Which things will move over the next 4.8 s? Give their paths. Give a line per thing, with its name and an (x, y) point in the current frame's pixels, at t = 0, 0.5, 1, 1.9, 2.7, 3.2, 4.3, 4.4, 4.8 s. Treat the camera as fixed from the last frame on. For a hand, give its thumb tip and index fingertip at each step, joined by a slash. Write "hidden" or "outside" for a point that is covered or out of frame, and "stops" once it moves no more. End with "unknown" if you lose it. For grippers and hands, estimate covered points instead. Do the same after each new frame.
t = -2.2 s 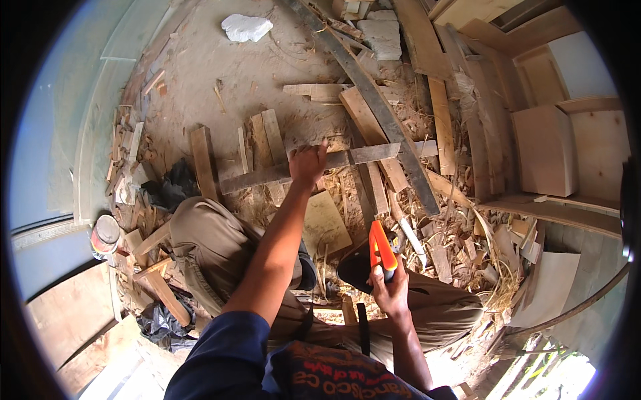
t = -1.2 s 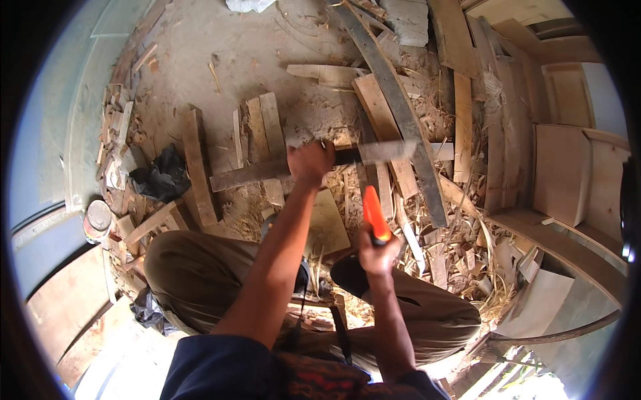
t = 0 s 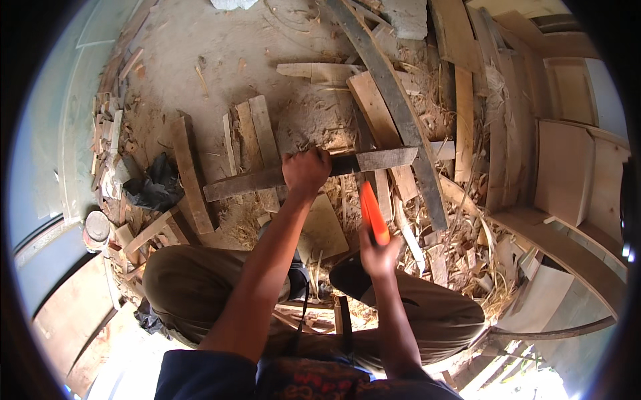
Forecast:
hand saw with orange handle: (366, 183) (359, 185) (363, 192) (375, 280) (354, 222) (371, 287) (365, 229) (379, 273) (381, 276)
weathered wooden plank: (311, 169) (312, 175) (323, 173) (322, 178) (310, 164) (311, 174) (310, 167) stops
left hand: (321, 149)/(313, 161) (328, 153)/(319, 162) (329, 155)/(319, 161) (334, 157)/(323, 165) (314, 146)/(304, 154) (322, 154)/(310, 165) (320, 149)/(310, 160) stops
right hand: (362, 235)/(363, 231) (348, 224)/(350, 223) (354, 219)/(356, 227) (368, 299)/(371, 301) (347, 256)/(353, 259) (371, 294)/(373, 291) (366, 267)/(365, 268) (376, 283)/(374, 280) (376, 279)/(376, 270)

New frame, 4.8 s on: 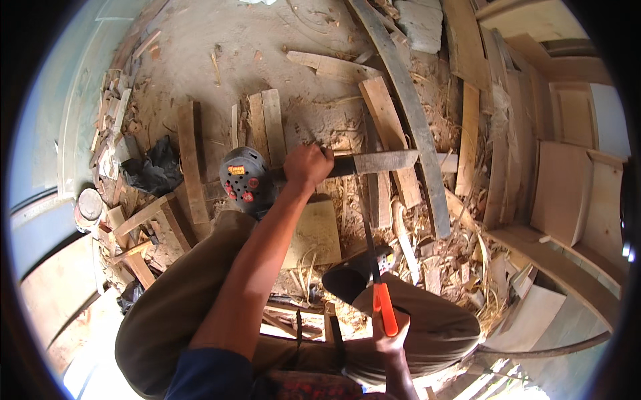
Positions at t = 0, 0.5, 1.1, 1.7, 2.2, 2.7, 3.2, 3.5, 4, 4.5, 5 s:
hand saw with orange handle: (378, 281) (372, 225) (363, 234) (377, 232) (365, 178) (365, 213) (376, 273) (364, 208) (369, 259) (382, 253) (368, 178)
right hand: (372, 284)/(372, 275) (370, 253)/(370, 258) (360, 267)/(364, 262) (371, 257)/(373, 262) (362, 232)/(365, 236) (363, 256)/(364, 262) (371, 287)/(376, 278) (361, 251)/(363, 255) (366, 280)/(367, 279) (375, 269)/(376, 267) (363, 223)/(365, 232)

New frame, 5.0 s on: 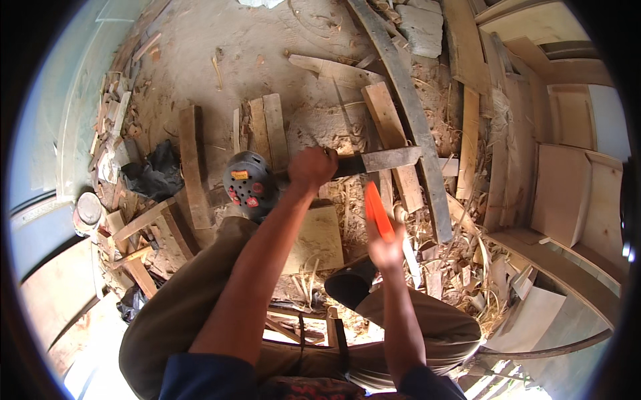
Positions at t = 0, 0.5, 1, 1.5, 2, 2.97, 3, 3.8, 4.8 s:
hand saw with orange handle: (370, 183) (370, 171) (431, 255) (419, 264) (376, 254) (369, 260) (370, 257) (377, 275) (358, 190)
weathered wooden plank: (322, 169) (326, 165) (315, 155) (335, 136) (310, 160) (305, 172) (305, 171) (311, 171) (310, 173)
left hand: (330, 153)/(319, 162) (326, 146)/(315, 157) (342, 163)/(311, 162) (343, 156)/(334, 119) (330, 179)/(323, 144) (325, 146)/(314, 158) (324, 144)/(314, 156) (325, 147)/(316, 159) (326, 148)/(317, 160)
right hand: (365, 228)/(367, 237) (368, 215)/(368, 223) (421, 294)/(414, 303) (405, 297)/(402, 297) (363, 295)/(366, 296) (363, 295)/(367, 296) (363, 287)/(368, 289) (373, 289)/(370, 284) (352, 242)/(355, 248)

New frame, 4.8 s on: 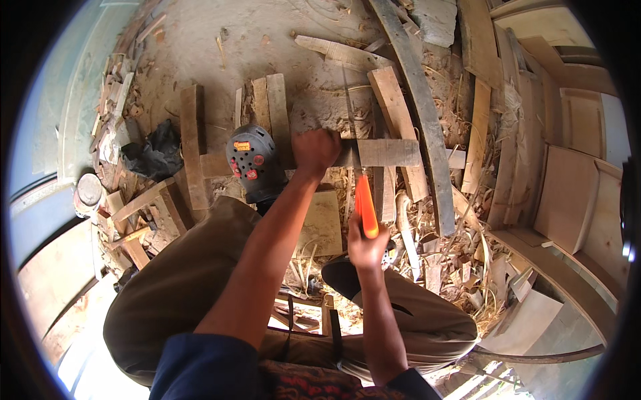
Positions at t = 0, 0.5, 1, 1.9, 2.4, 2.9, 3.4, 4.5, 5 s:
hand saw with orange handle: (362, 176) (358, 250) (365, 243) (360, 174) (358, 198) (361, 269) (368, 226) (369, 270) (366, 219)
right hand: (352, 229)/(355, 236) (352, 270)/(356, 271) (351, 266)/(353, 265) (346, 219)/(348, 222) (345, 244)/(347, 250) (358, 287)/(360, 280) (356, 260)/(359, 254) (358, 269)/(360, 262) (358, 252)/(357, 253)

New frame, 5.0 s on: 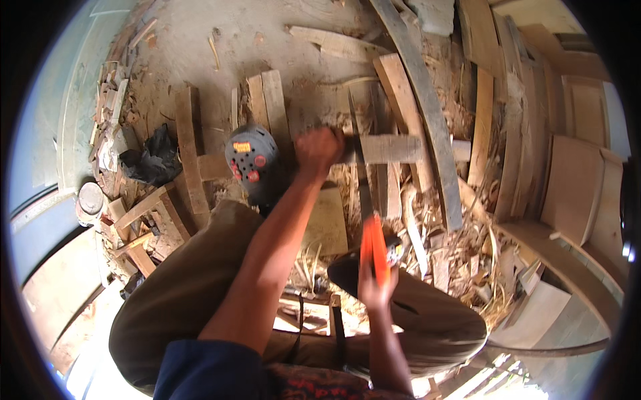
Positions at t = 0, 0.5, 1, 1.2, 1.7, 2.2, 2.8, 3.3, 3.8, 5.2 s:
hand saw with orange handle: (371, 217) (366, 184) (365, 200) (361, 196) (371, 194) (375, 198) (375, 203) (373, 238) (376, 265) (372, 184)
weathered wooden plank: (312, 153) (313, 153) (315, 157) (321, 145) (323, 138) (321, 140) (320, 147) (316, 152) stops
left hand: (335, 133)/(325, 145) (334, 130)/(322, 142) (333, 134)/(322, 146) (336, 129)/(327, 131) (337, 150)/(335, 120) (338, 155)/(334, 132) (349, 130)/(327, 142) (345, 137)/(323, 144) stops
right hand: (363, 251)/(363, 252) (353, 235)/(355, 238) (350, 240)/(353, 235) (349, 240)/(353, 235) (360, 238)/(362, 230) (364, 239)/(365, 241) (364, 248)/(364, 253) (361, 274)/(364, 275) (363, 285)/(369, 279) (355, 241)/(358, 243)

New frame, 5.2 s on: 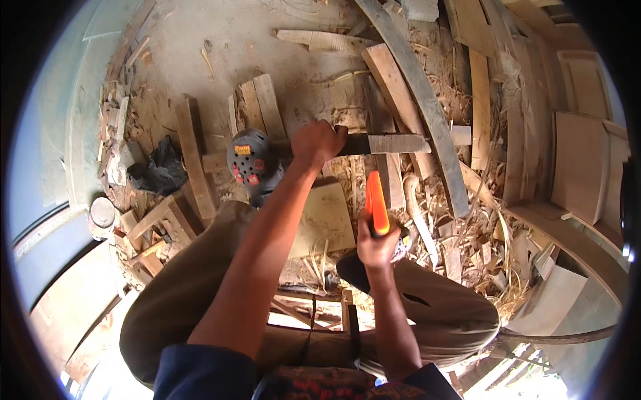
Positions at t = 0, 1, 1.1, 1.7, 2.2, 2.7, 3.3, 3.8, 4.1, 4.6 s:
hand saw with orange handle: (373, 172) (384, 251) (376, 168) (382, 250) (387, 251) (376, 169) (379, 233) (379, 253) (363, 227) (398, 189)
weathered wooden plank: (319, 147) (317, 146) (319, 143) (314, 145) (318, 144) (314, 144) (315, 144) (322, 142) (319, 140) (322, 134)
left hand: (344, 128)/(325, 138) (346, 127)/(327, 137) (345, 128)/(326, 138) (345, 126)/(325, 136) (349, 130)/(331, 141) (346, 127)/(326, 138) (342, 124)/(324, 137) (338, 122)/(318, 132) (334, 121)/(314, 129) (332, 115)/(312, 123)
right hand: (359, 231)/(363, 233) (375, 261)/(379, 257) (365, 229)/(367, 229) (374, 273)/(377, 269) (378, 269)/(384, 255) (369, 232)/(375, 229) (370, 260)/(375, 258) (368, 274)/(371, 274) (363, 263)/(364, 265) (378, 236)/(384, 224)

